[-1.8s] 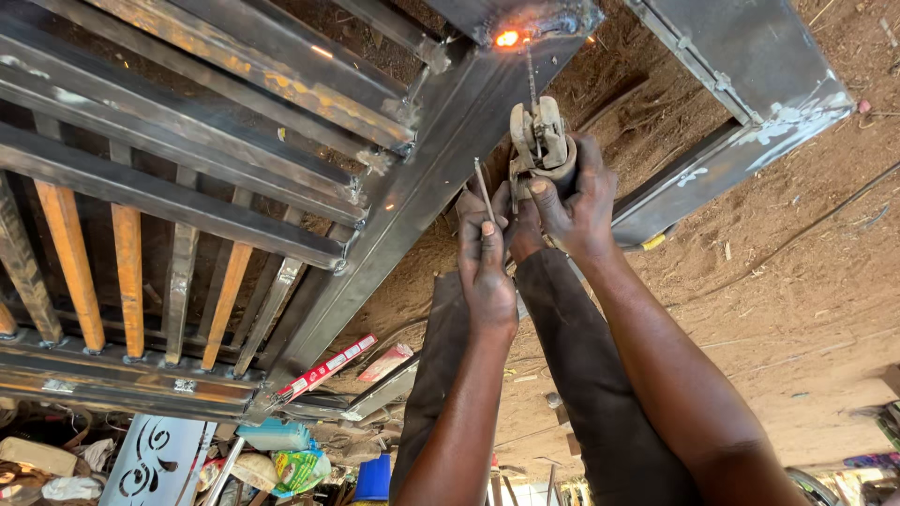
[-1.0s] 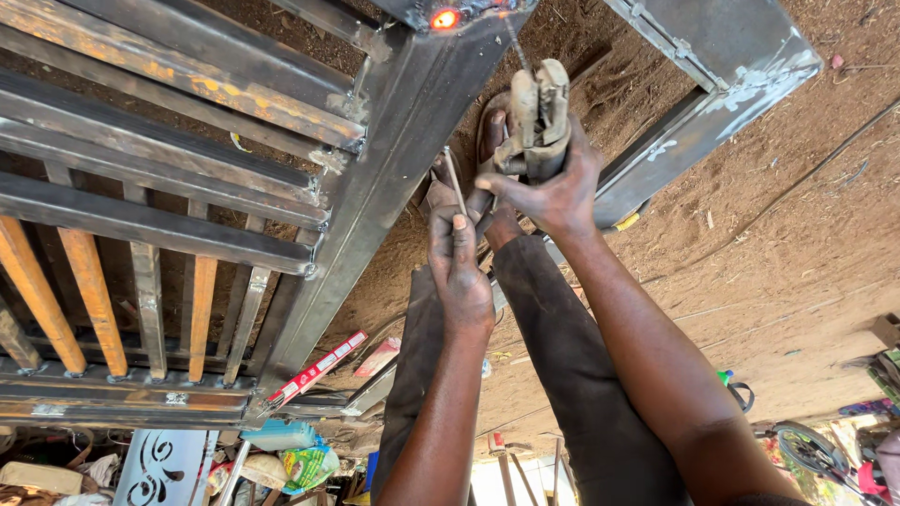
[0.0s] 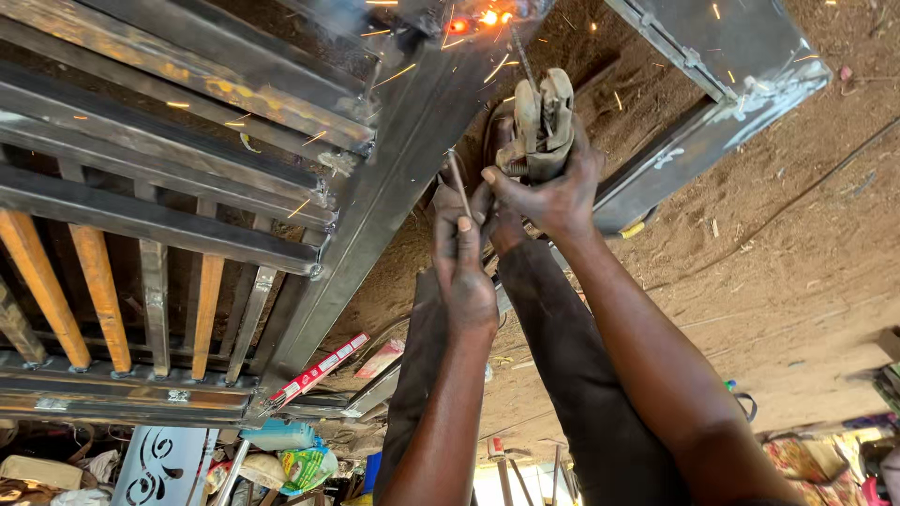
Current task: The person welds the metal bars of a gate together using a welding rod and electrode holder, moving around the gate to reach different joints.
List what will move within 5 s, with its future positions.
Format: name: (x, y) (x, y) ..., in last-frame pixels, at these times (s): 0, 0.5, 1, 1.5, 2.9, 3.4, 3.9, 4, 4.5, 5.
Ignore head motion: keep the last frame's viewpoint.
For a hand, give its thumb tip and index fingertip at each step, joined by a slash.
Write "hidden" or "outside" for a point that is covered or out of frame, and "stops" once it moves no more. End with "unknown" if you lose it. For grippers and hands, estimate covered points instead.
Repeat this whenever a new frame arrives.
electrode holder: (543, 129) (532, 119) (536, 116) (537, 117) (531, 122) (472, 131) (480, 129) (480, 124) (477, 126) (481, 142)
short welding rod: (460, 184) (461, 181) (463, 178) (464, 179) (470, 170) (418, 190) (436, 185) stops
left hand: (465, 217)/(479, 216) (463, 216)/(480, 219) (467, 216)/(480, 220) (470, 218)/(480, 214) (474, 213)/(486, 220) (434, 228)/(451, 218) (445, 217)/(461, 218) stops
right hand: (490, 173)/(548, 107) (482, 166)/(536, 117) (486, 164)/(552, 105) (488, 164)/(534, 108) (497, 152)/(557, 99) (466, 180)/(495, 117) (477, 176)/(504, 114) (480, 171)/(509, 107) (473, 173)/(502, 110) (481, 169)/(492, 141)

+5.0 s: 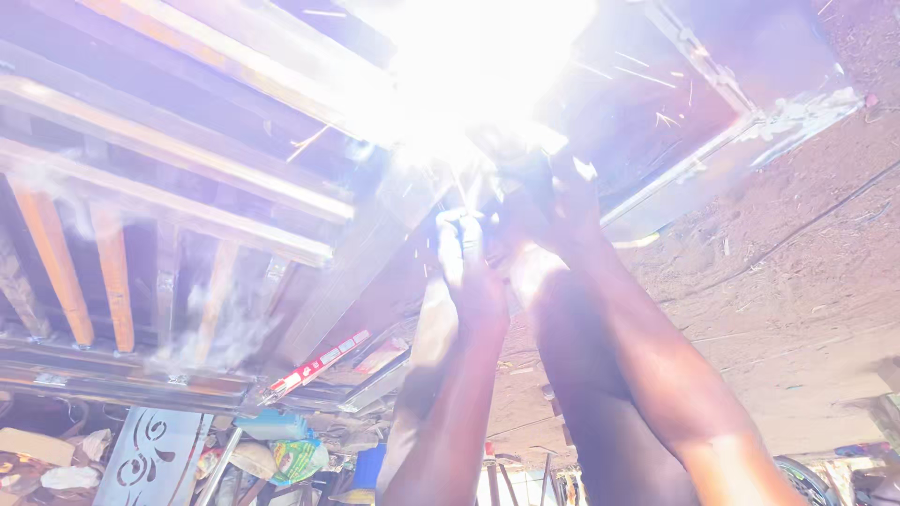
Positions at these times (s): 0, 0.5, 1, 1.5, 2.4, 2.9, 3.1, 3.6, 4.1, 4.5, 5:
electrode holder: (506, 148) (501, 143) (503, 134) (509, 141) (633, 136) (613, 124) (597, 124) (601, 114) (591, 113) (595, 114) (583, 117)
short welding rod: (460, 187) (459, 185) (459, 185) (456, 180) (606, 179) (345, 56) (341, 44) hidden hidden hidden hidden
left hand: (467, 223)/(482, 225) (466, 218)/(479, 226) (465, 218)/(481, 223) (463, 222)/(476, 225) (597, 217)/(579, 213) (346, 107)/(345, 125) (346, 103)/(343, 118) (346, 68)/(299, 27) (343, 57)/(322, 30) (336, 63)/(320, 34) (328, 66)/(314, 42)
right hand: (504, 174)/(518, 147) (498, 190)/(534, 134) (501, 182)/(547, 142) (507, 182)/(530, 144) (595, 188)/(626, 136) (569, 177)/(626, 116) (560, 170)/(622, 118) (576, 173)/(609, 112) (569, 174)/(601, 112) (569, 173)/(607, 108) (568, 180)/(594, 110)

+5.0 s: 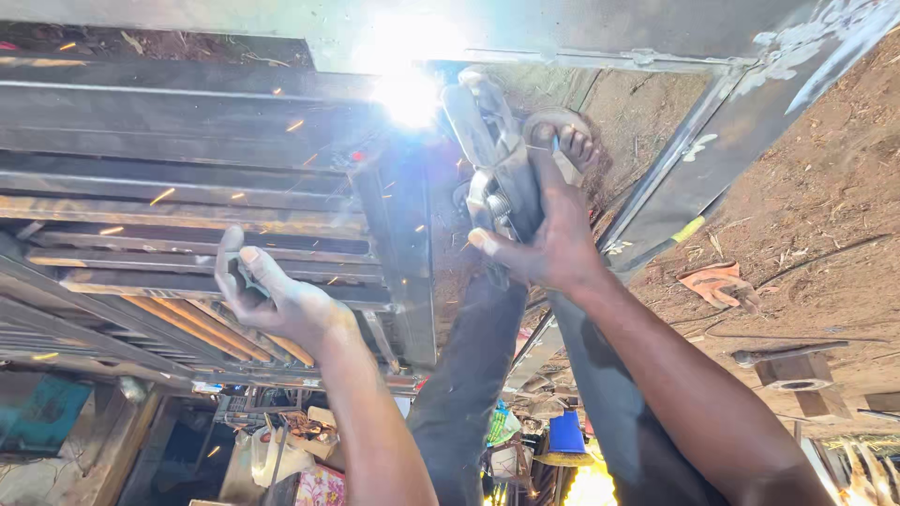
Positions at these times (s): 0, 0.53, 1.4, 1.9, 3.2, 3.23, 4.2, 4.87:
left hand: (247, 248)/(240, 231) (251, 253)/(242, 236) (482, 277)/(471, 248) (495, 284)/(483, 265) (494, 285)/(480, 265) (493, 286)/(479, 266) (487, 282)/(479, 263) (486, 281)/(469, 267)
right hand: (483, 237)/(519, 141) (476, 236)/(507, 160) (471, 230)/(501, 151) (479, 228)/(523, 135) (476, 233)/(506, 158) (476, 235)/(508, 158) (472, 230)/(494, 178) (464, 230)/(495, 156)

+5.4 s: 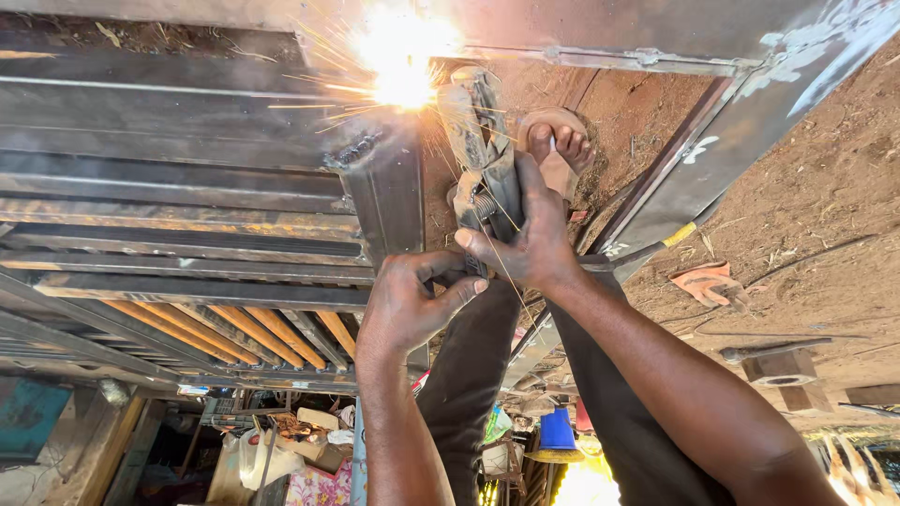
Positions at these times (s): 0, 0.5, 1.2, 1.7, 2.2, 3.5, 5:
right hand: (462, 235)/(492, 172) (465, 235)/(499, 165) (468, 233)/(490, 177) (463, 225)/(493, 155) (466, 235)/(496, 155) (458, 232)/(493, 150) (455, 229)/(484, 156)

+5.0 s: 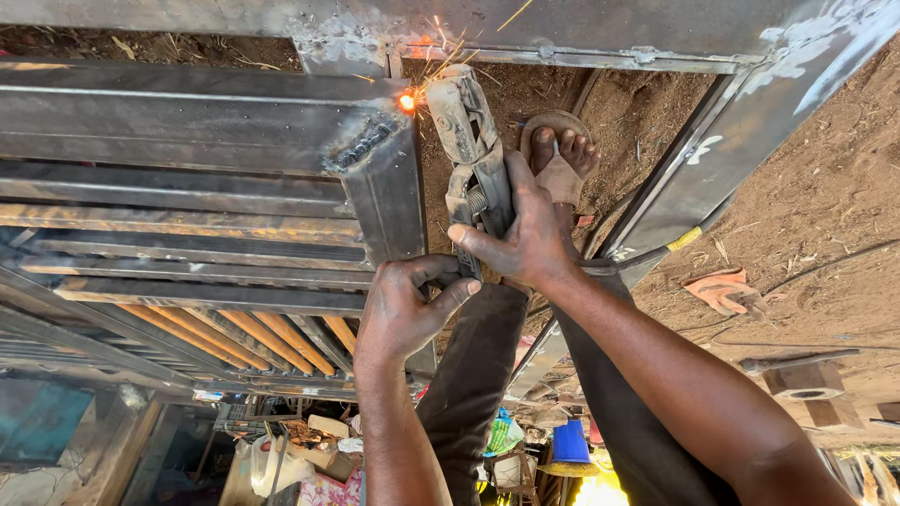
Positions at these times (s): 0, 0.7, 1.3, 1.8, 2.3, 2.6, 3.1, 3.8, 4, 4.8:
electrode holder: (472, 160) (475, 163) (483, 157) (469, 162) (473, 162) (477, 165) (467, 161) (487, 156) (495, 162) (435, 300)
left hand: (476, 288)/(460, 274) (479, 290)/(466, 274) (477, 288)/(465, 271) (478, 289)/(467, 274) (478, 288)/(462, 271) (471, 291)/(454, 264) (475, 287)/(453, 272) (504, 291)/(474, 276) (510, 293)/(484, 281) (487, 391)/(464, 380)
right hand: (453, 232)/(483, 159) (457, 237)/(489, 153) (458, 232)/(488, 156) (454, 235)/(486, 153) (457, 232)/(481, 159) (455, 227)/(481, 165) (451, 226)/(477, 156) (469, 225)/(503, 151) (479, 233)/(511, 160) (422, 386)/(473, 289)

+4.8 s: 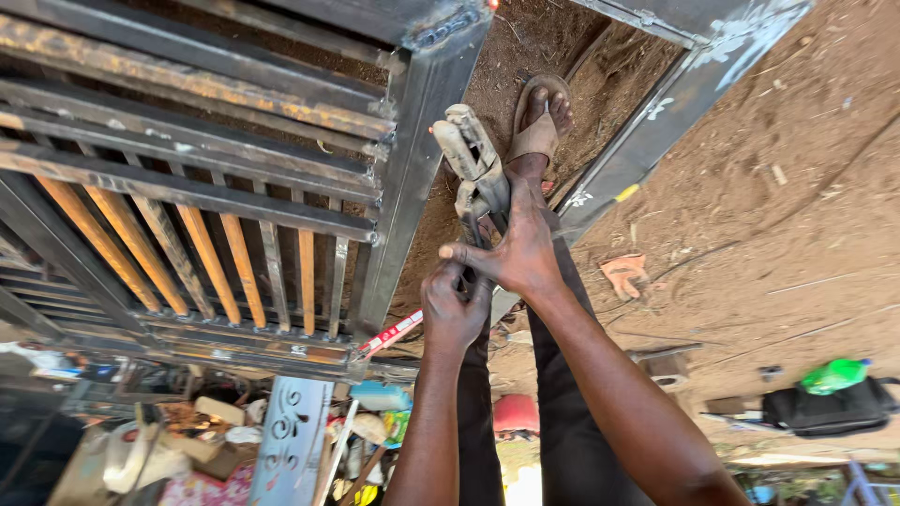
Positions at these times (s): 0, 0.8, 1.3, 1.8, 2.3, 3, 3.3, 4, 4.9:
electrode holder: (474, 171) outside (834, 196) (823, 354) (776, 413) (631, 474) (497, 450) (469, 365) (520, 434)
left hand: (488, 271)/(469, 262) (429, 304)/(426, 285) (401, 425)/(406, 414) (455, 459)/(465, 450) (535, 460)/(537, 448) (602, 428)/(608, 424) (529, 446)/(528, 437) (387, 326)/(381, 325) outside
right hand: (445, 250)/(507, 165) (666, 4)/outside (770, 218)/(819, 187) (738, 376)/(815, 306) (709, 436)/(772, 364) (623, 482)/(646, 442) (503, 463)/(485, 416) (484, 391)/(481, 358) (526, 460)/(521, 413)

